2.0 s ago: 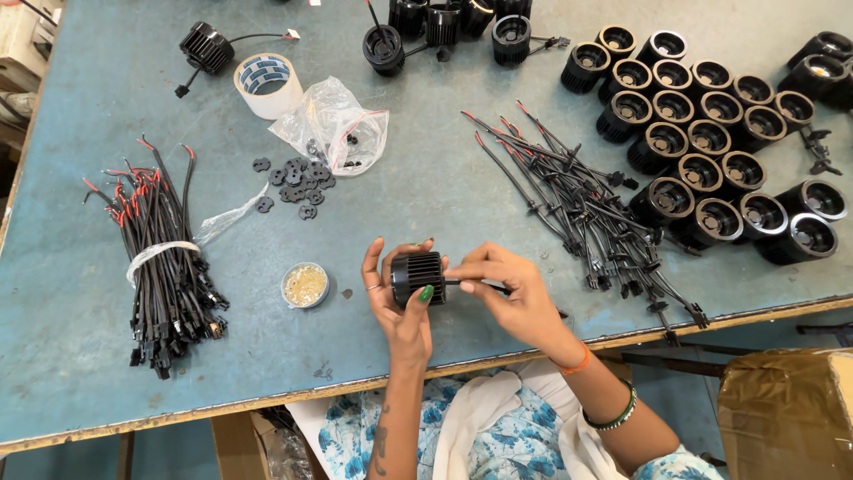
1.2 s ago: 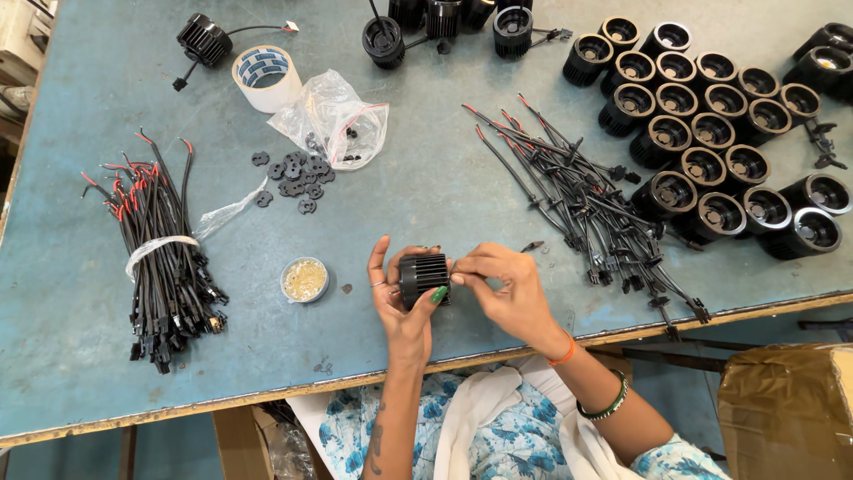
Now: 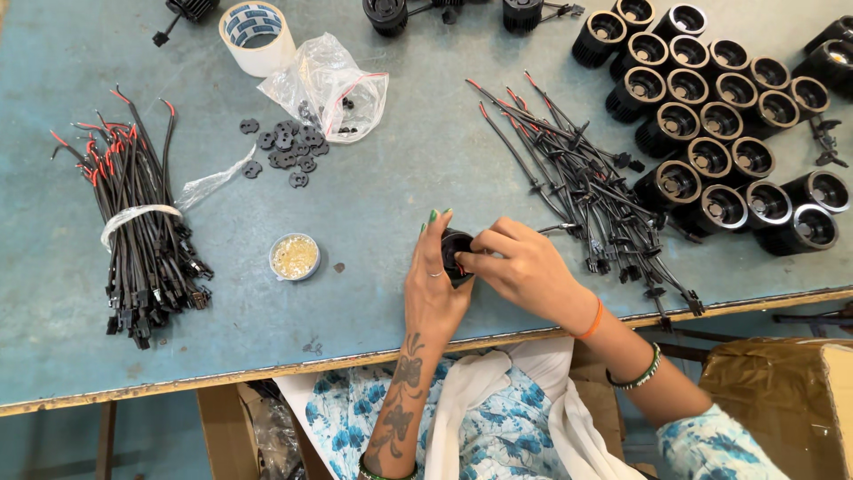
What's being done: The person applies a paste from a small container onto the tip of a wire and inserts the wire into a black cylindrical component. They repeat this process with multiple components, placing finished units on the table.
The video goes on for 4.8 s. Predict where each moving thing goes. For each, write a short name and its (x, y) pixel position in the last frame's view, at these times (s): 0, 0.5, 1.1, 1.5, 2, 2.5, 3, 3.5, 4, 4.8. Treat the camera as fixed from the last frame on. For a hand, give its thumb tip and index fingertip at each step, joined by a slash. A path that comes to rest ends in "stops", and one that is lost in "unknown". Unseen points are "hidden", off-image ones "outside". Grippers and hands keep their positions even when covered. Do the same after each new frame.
black finned cylindrical housing: (456, 256) (451, 248) (456, 248) (450, 244) (451, 248) (458, 261) (473, 245) (461, 218) (400, 169) (401, 169)
black finned cylindrical housing: (598, 39) (598, 39) (598, 39) (598, 39) (598, 39) (598, 39) (598, 39) (598, 39) (592, 38) (469, 224)
black wire with red tip and connector: (540, 232) (538, 225) (544, 219) (541, 227) (474, 246) (480, 259) (502, 272) (491, 209) (412, 143) (405, 179)
left hand: (473, 269)/(440, 216) (467, 259)/(431, 188) (476, 260)/(437, 189) (475, 250)/(417, 187) (481, 262)/(419, 184) (475, 272)/(449, 199) (483, 268)/(456, 174) (484, 236)/(451, 184) (420, 177)/(358, 143) (484, 245)/(462, 195)
right hand: (478, 274)/(460, 259) (462, 253)/(454, 245) (483, 254)/(467, 246) (485, 256)/(468, 246) (479, 261)/(468, 240) (482, 266)/(470, 258) (505, 254)/(497, 243) (519, 210)/(522, 198) (580, 68)/(593, 37) (491, 163)/(483, 167)

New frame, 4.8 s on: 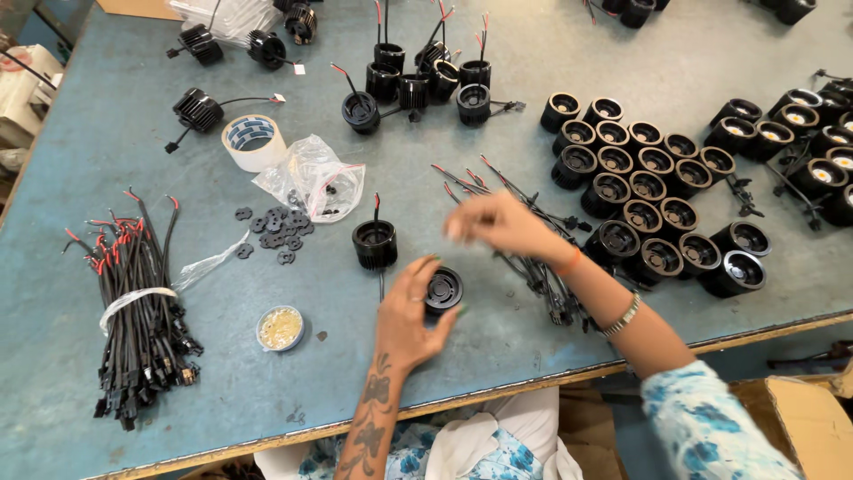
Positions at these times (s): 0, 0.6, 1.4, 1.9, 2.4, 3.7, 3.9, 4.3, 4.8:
black finned cylindrical housing: (441, 289) (448, 301) (406, 312) (406, 326) (411, 325) (420, 321) (423, 321) (420, 322) (430, 313)
black wire with red tip and connector: hidden (500, 231) (485, 333) (483, 333) (474, 324) (473, 329) (475, 329) (487, 329) (509, 312)
left hand: (459, 309)/(435, 264) (448, 291)/(432, 255) (373, 312)/(397, 284) (371, 322)/(401, 294) (378, 320)/(405, 292) (390, 319)/(407, 290) (393, 318)/(409, 289) (393, 324)/(405, 291) (453, 314)/(430, 281)
right hand: (459, 234)/(453, 238) (480, 209)/(477, 199) (454, 382)/(452, 353) (482, 342)/(455, 323) (459, 337)/(448, 320) (464, 337)/(447, 326) (460, 330)/(447, 324) (458, 321)/(450, 313) (485, 305)/(487, 298)

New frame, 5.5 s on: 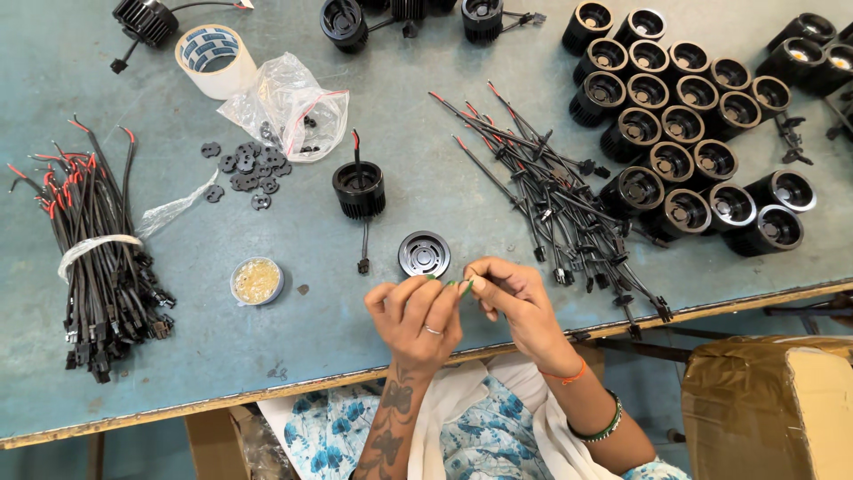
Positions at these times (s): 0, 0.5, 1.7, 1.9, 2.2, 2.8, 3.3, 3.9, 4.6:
black finned cylindrical housing: (424, 256) (424, 259) (419, 275) (423, 274) (423, 271) (422, 267) (415, 264) stops
black wire with red tip and connector: (490, 287) (515, 286) (480, 296) (485, 284) (479, 291) (475, 281) (470, 285) (473, 288) (473, 279)
left hand: (455, 286)/(453, 285) (451, 273)/(418, 232) (388, 267)/(407, 240) (394, 265)/(414, 239) (394, 262)/(410, 237) (398, 263)/(406, 236) (392, 262)/(401, 233) (386, 263)/(391, 234) (393, 264)/(394, 234)
right hand: (475, 280)/(465, 286) (483, 270)/(484, 270) (452, 281)/(448, 271) (454, 271)/(451, 265) (449, 271)/(446, 263) (448, 268)/(453, 244) (443, 268)/(440, 259) (449, 265)/(446, 256) (450, 267)/(446, 255)

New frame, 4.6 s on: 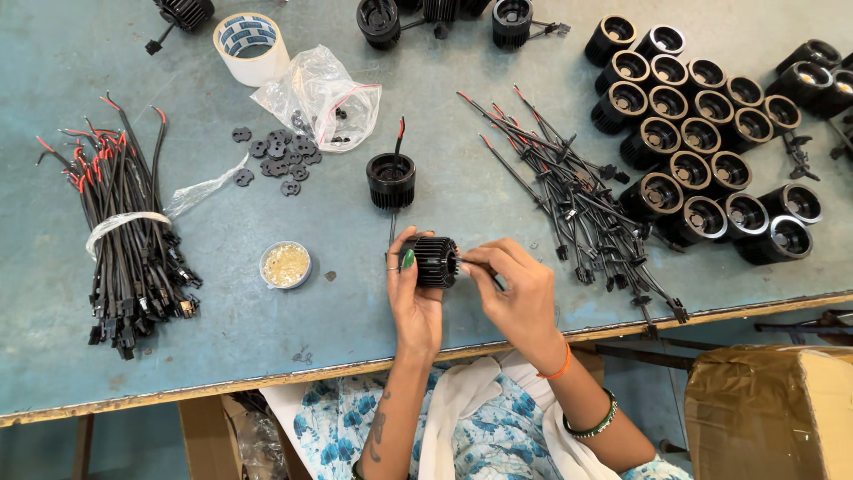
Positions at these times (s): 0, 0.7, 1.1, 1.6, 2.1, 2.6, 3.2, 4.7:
black finned cylindrical housing: (432, 261) (456, 274) (468, 270) (472, 271) (478, 269) (480, 263) (489, 262) (469, 215)
black wire with red tip and connector: (492, 277) (495, 272) (492, 279) (492, 290) (499, 300) (513, 307) (514, 304) (471, 193)
left hand: (410, 260)/(411, 231) (489, 278)/(426, 236) (489, 280)/(447, 231) (488, 279)/(435, 229) (502, 282)/(437, 223) (497, 279)/(450, 213) (500, 278)/(475, 219) (498, 226)/(453, 179)
right hand: (469, 265)/(466, 252) (490, 251)/(484, 234) (474, 267)/(471, 253) (487, 270)/(477, 261) (498, 265)/(493, 254) (486, 255)/(483, 246) (493, 256)/(490, 248) (577, 192)/(588, 166)

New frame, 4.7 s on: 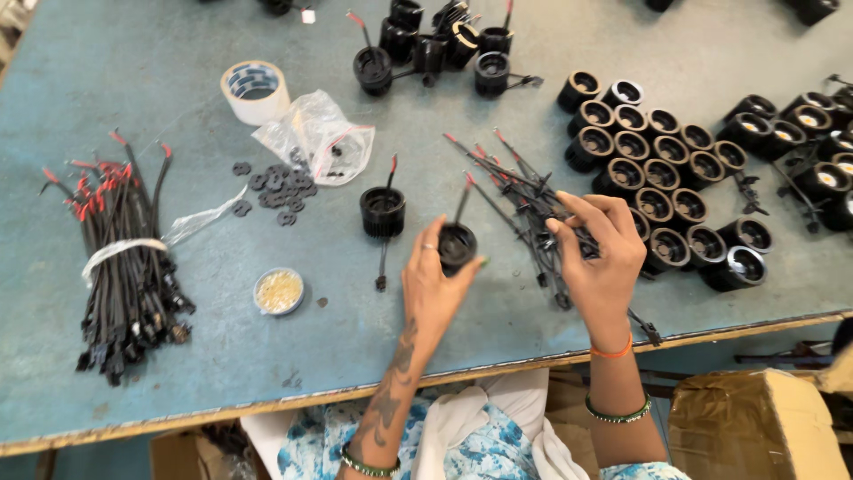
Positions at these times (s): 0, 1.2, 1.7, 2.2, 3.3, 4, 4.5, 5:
black finned cylindrical housing: (454, 247) (453, 209) stops
black finned cylindrical housing: (632, 225) (473, 301) (467, 307) (405, 292) (414, 300) (414, 299) (420, 300) (403, 297)
black wire with red tip and connector: (456, 227) (458, 198) stops
black wire with red tip and connector: hidden hidden hidden (542, 225) (471, 304) (478, 306) (483, 295) (477, 294)
left hand: (482, 258)/(440, 214) (480, 332)/(473, 270) (478, 321)/(463, 267) (379, 286)/(401, 257) (392, 295)/(407, 264) (390, 298)/(404, 265) (407, 304)/(413, 268) (382, 300)/(389, 266)
right hand: (553, 226)/(561, 203) (494, 314)/(482, 301) (488, 202)/(495, 202) (534, 213)/(526, 193) (454, 307)/(453, 294) (457, 323)/(438, 305) (461, 309)/(460, 301) (444, 307)/(446, 295)

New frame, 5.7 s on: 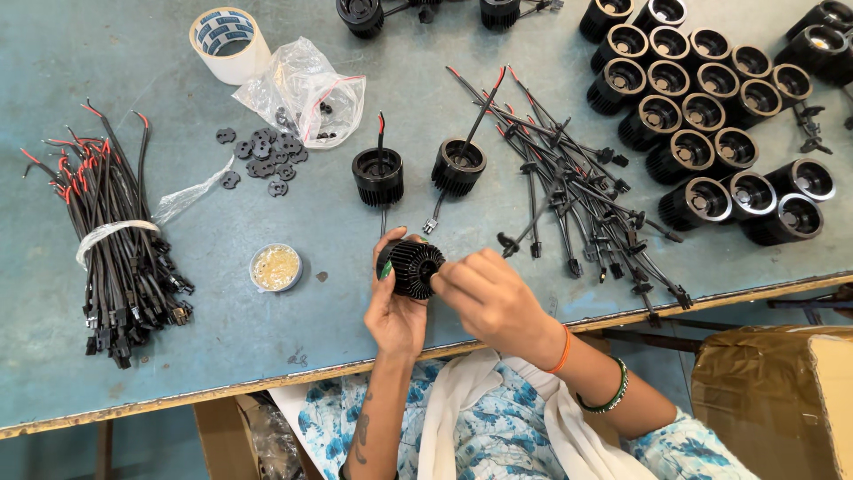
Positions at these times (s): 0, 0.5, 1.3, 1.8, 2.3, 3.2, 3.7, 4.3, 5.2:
black finned cylindrical housing: (411, 268) (409, 265) (411, 262) (413, 261) (407, 261) (434, 271) (463, 270) (475, 269) (476, 266)
black wire with red tip and connector: (508, 247) (511, 249) (495, 253) (524, 240) (515, 240) (489, 240) (489, 214) (486, 220) (484, 225)
left hand: (386, 269)/(396, 231) (388, 265)/(395, 229) (393, 266)/(383, 223) (412, 271)/(376, 224) (403, 271)/(373, 225) (468, 272)/(400, 243) (477, 287)/(437, 232) (485, 283)/(433, 225) (487, 283)/(428, 223)
right hand: (455, 295)/(438, 275) (455, 284)/(437, 268) (456, 272)/(455, 264) (462, 278)/(454, 266) (445, 268)/(445, 260) (479, 259)/(474, 249) (468, 274)/(462, 260) (487, 275)/(478, 265) (491, 261)/(486, 253)

